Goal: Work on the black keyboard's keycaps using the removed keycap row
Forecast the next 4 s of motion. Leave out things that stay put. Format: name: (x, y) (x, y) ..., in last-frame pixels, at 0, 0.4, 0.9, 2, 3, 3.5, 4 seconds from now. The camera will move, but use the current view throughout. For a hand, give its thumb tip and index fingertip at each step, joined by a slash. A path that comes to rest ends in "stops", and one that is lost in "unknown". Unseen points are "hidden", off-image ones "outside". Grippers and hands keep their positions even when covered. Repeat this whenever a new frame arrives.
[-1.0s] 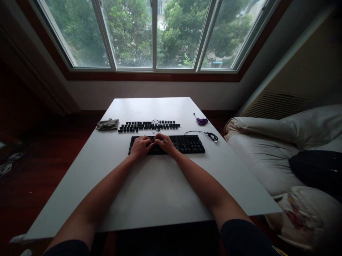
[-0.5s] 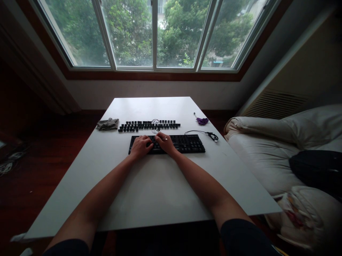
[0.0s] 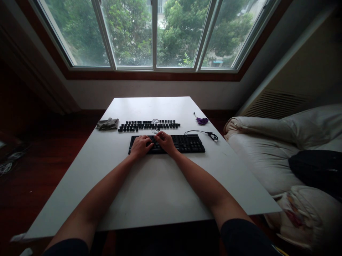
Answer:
left hand: (153, 144)/(152, 143) (150, 140)/(150, 139) (150, 142)/(151, 138) (150, 140)/(151, 139) (151, 139)/(149, 138) (148, 139)/(148, 137) (149, 143)/(151, 142)
right hand: (156, 137)/(157, 138) (157, 136)/(156, 137) (156, 136)/(156, 136) (155, 139)/(154, 138) (157, 136)/(156, 136) (160, 134)/(159, 134) (162, 131)/(161, 132)

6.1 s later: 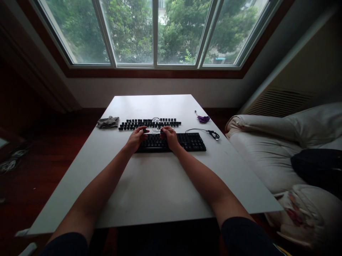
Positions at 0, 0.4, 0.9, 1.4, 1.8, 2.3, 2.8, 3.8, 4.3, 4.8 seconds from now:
black keycap: (146, 131) (146, 131) (147, 131) (147, 131) (147, 131) (144, 132) (141, 133) (133, 127) hidden hidden
left hand: (145, 131)/(146, 128) (145, 131)/(145, 128) (145, 130)/(144, 128) (146, 132)/(145, 127) (148, 133)/(148, 128) (146, 134)/(145, 130) (145, 135)/(145, 131) (136, 127)/(136, 125) (130, 121)/(128, 120) (140, 128)/(141, 125)

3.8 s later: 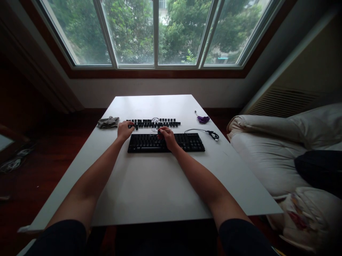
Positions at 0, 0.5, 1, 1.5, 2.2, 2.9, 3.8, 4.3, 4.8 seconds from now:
left hand: (134, 127)/(134, 125) (129, 121)/(127, 120) (139, 128)/(140, 125) (139, 129)/(140, 126) (139, 129)/(141, 127) (142, 129)/(145, 127) stops

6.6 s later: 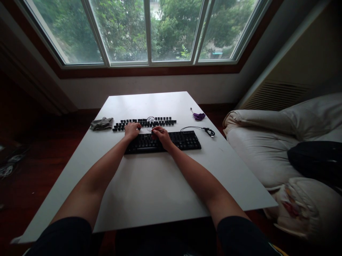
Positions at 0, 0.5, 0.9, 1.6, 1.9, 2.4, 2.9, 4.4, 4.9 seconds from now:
left hand: (139, 130)/(141, 128) (140, 130)/(138, 129) (140, 131)/(136, 130) (139, 128)/(138, 128) (137, 126)/(135, 127) (131, 127)/(132, 128) (132, 128)/(133, 127) (132, 128)/(133, 126) (129, 130)/(130, 128)

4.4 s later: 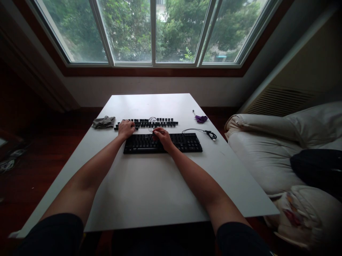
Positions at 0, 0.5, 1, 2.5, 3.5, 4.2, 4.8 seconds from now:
left hand: (134, 127)/(135, 126) (131, 129)/(132, 127) (131, 129)/(133, 128) (132, 129)/(133, 128) (134, 128)/(135, 127) (152, 146)/(151, 142) (152, 148)/(151, 144)

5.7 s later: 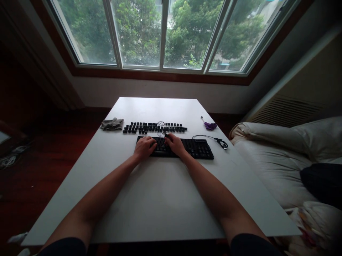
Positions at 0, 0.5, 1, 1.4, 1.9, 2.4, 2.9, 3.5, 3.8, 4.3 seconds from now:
left hand: (156, 144)/(156, 144) (143, 131)/(144, 131) (146, 131)/(147, 131) (146, 132)/(147, 132) (147, 131)/(147, 132) (147, 134)/(148, 133) (147, 132)/(147, 132) (159, 146)/(159, 144) (162, 152)/(161, 147) (163, 153)/(160, 148)

